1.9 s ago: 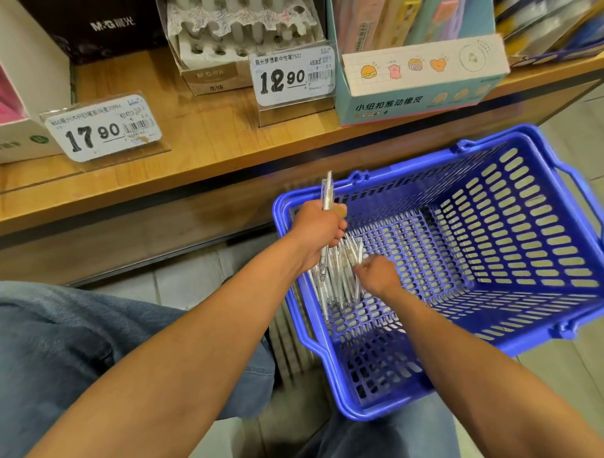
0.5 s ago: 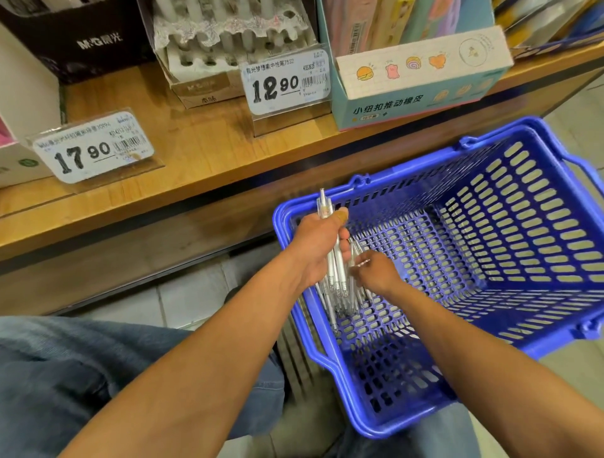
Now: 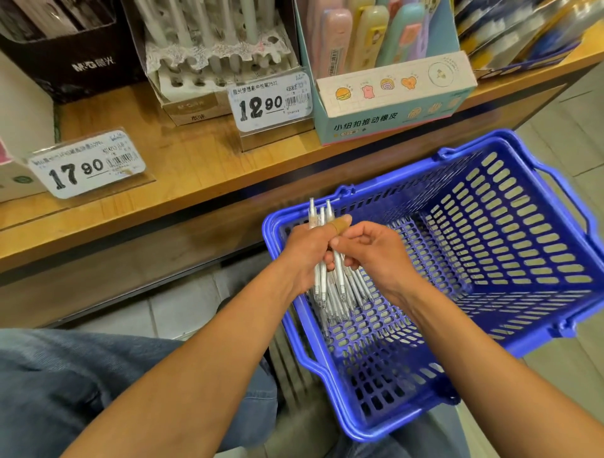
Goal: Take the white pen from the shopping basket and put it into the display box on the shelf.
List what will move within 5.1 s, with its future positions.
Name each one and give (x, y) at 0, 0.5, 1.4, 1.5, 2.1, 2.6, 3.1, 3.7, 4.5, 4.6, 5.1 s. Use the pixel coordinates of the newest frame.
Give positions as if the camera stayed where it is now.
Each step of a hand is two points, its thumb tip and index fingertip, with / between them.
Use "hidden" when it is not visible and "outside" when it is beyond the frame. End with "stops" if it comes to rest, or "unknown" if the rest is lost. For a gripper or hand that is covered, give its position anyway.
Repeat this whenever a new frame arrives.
bunch of white pens: (318, 250) (322, 251) (320, 256) (320, 254) (322, 260) (325, 267) (322, 267) (321, 266) (325, 264) stops
white pen: hidden (356, 277) (333, 253) (328, 251) hidden hidden hidden hidden hidden hidden hidden
white pen: hidden hidden hidden hidden (355, 268) (367, 251) hidden hidden hidden hidden hidden
white pen: hidden hidden hidden hidden hidden hidden hidden (351, 279) (335, 260) hidden hidden
left hand: (350, 218)/(343, 234) (336, 223)/(338, 229) (355, 224)/(345, 233) (353, 230)/(344, 234) (336, 245)/(335, 244) (347, 244)/(343, 249) (341, 244)/(338, 248) (341, 243)/(340, 247) (355, 241)/(348, 245) (348, 244)/(343, 246) (344, 240)/(344, 240)
right hand: (330, 242)/(336, 242) (366, 278)/(365, 274) (333, 264)/(334, 257) (328, 262)/(330, 255) (362, 286)/(368, 281) (369, 273)/(374, 277) (346, 262)/(352, 270) (354, 287)/(363, 289) (333, 265)/(337, 261) (344, 248)/(346, 253) (346, 285)/(354, 286)

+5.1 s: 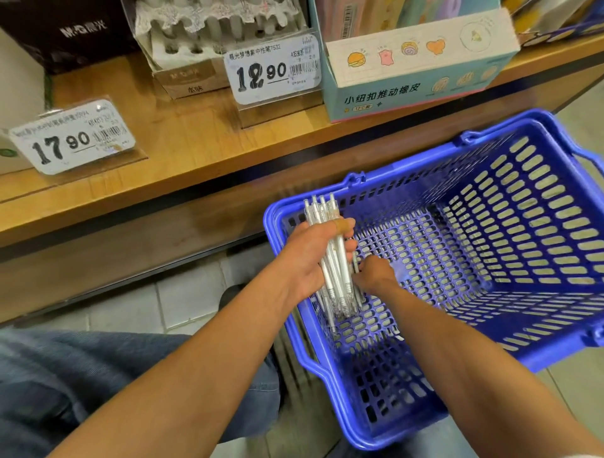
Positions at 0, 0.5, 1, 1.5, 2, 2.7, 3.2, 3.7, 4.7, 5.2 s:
bunch of white pens: (333, 253) (332, 255) (330, 258) (334, 257) (331, 260) (319, 249) (313, 244) (332, 261) (316, 245) (340, 264)
white pen: (358, 276) (373, 259) (340, 260) hidden hidden hidden hidden hidden hidden hidden
white pen: hidden hidden hidden hidden hidden hidden (349, 279) (360, 254) hidden hidden
left hand: (353, 226)/(353, 226) (355, 230)/(355, 229) (361, 233)/(345, 228) (356, 221)/(354, 228) (357, 222)/(352, 227) (338, 224)/(335, 223) (333, 219)/(334, 221) (364, 215)/(356, 224) (336, 222)/(331, 212) (365, 234)/(353, 236)
right hand: (356, 276)/(364, 278) (370, 264)/(374, 264) (344, 262)/(349, 264) (358, 281)/(366, 283) (373, 257)/(382, 271) (355, 233)/(356, 240) (352, 278)/(356, 278) (352, 248)/(361, 244) (350, 277)/(357, 270) (375, 256)/(377, 250)

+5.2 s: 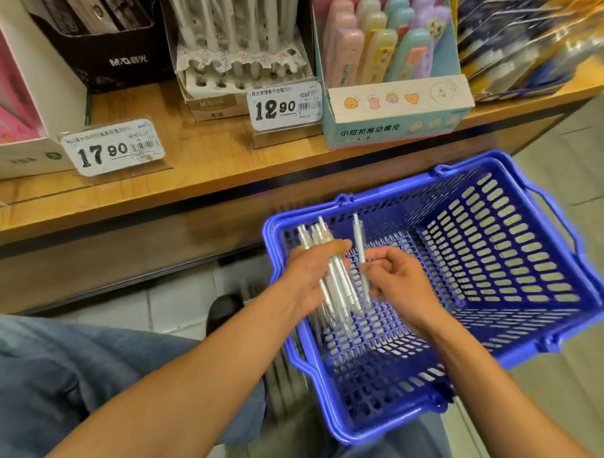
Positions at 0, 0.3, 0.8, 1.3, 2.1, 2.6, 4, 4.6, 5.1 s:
bunch of white pens: (329, 274) (326, 270) (314, 259) (315, 255) (312, 257) (313, 252) (318, 258) (316, 258) (323, 264)
white pen: (361, 260) (340, 261) hidden hidden hidden hidden hidden hidden hidden
white pen: hidden (356, 312) (355, 297) (360, 278) (328, 243) hidden hidden hidden hidden
left hand: (353, 247)/(342, 250) (354, 233)/(347, 242) (331, 236)/(328, 233) (334, 231)/(334, 231) (339, 232)/(336, 232) (333, 234)/(337, 233) (336, 236)/(341, 236) (336, 242)/(341, 238) (341, 253)/(344, 246)
right hand: (361, 267)/(362, 261) (338, 270)/(340, 261) (355, 287)/(363, 294) (353, 276)/(367, 283) (320, 244)/(330, 248) (342, 293)/(343, 289) (346, 232)/(356, 239) (336, 294)/(342, 290) (372, 260)/(371, 272)

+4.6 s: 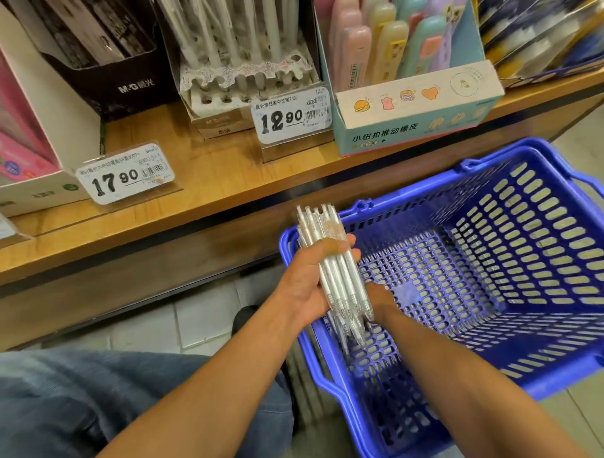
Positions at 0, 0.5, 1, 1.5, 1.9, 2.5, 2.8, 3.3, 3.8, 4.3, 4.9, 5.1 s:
bunch of white pens: (335, 269) (343, 274) (309, 255) hidden hidden hidden hidden hidden hidden hidden hidden hidden
white pen: hidden (399, 285) (516, 314) hidden hidden hidden hidden hidden hidden hidden hidden hidden
left hand: (356, 251)/(360, 247) (362, 262)/(364, 254) (349, 252)/(337, 233) unknown
right hand: (360, 300)/(366, 295) (396, 265)/(396, 278) (514, 282)/(519, 298) unknown

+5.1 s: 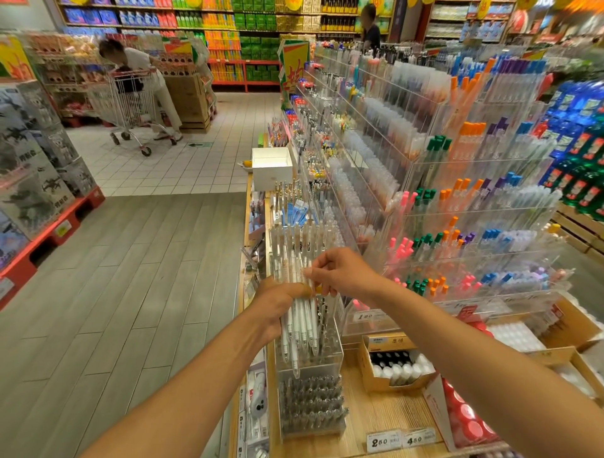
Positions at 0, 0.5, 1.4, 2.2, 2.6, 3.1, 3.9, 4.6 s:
bunch of white pens: (295, 312) (284, 308) (287, 310) (293, 314) (285, 316) (282, 314) (287, 314) (279, 315)
white pen: (312, 302) (330, 222) (323, 244) hidden hidden hidden hidden hidden
white pen: hidden hidden hidden (316, 279) (318, 232) (312, 245) hidden hidden
white pen: hidden hidden hidden hidden hidden hidden (298, 302) (305, 259)
left hand: (312, 298)/(311, 291) (301, 295)/(300, 293) (305, 295)/(305, 294) (310, 300)/(316, 298) (300, 304)/(303, 301) (298, 300)/(301, 298) (304, 301)/(305, 297) (300, 294)/(303, 296)
right hand: (304, 271)/(310, 277) (338, 200)/(338, 200) (326, 229)/(328, 219) (317, 253)/(318, 259) (321, 204)/(325, 204) (309, 229)/(312, 230) (288, 262)/(290, 271) (306, 226)/(302, 229)

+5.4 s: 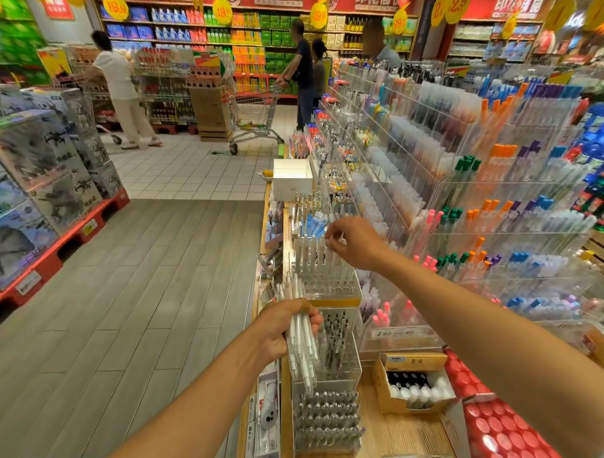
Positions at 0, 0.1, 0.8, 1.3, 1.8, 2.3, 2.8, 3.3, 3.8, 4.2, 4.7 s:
bunch of white pens: (300, 330) (300, 331) (308, 334) (308, 345) (304, 342) (299, 339) (296, 334) (301, 332) (297, 333) (292, 334) (288, 332)
white pen: hidden hidden (316, 318) (315, 303) (322, 268) (324, 250) (319, 263) hidden hidden hidden hidden
white pen: hidden hidden hidden hidden hidden hidden hidden (308, 313) (314, 285) (320, 241) (314, 259)
left hand: (315, 315)/(318, 315) (313, 314)/(318, 316) (327, 315)/(328, 313) (335, 323)/(330, 318) (332, 325)/(328, 319) (321, 315)/(322, 316) (317, 310)/(317, 316) (323, 305)/(324, 312) (317, 294)/(322, 308) (307, 308)/(312, 310) (305, 310)/(307, 300)
right hand: (327, 239)/(326, 238) (325, 243)/(325, 242) (300, 273)/(302, 278) (316, 271)/(325, 276) (333, 231)/(327, 231) (329, 228)/(332, 227) (316, 245)/(318, 240) (309, 272)/(301, 275) (322, 249)/(320, 252) (325, 216)/(324, 219) (313, 243)/(313, 244)

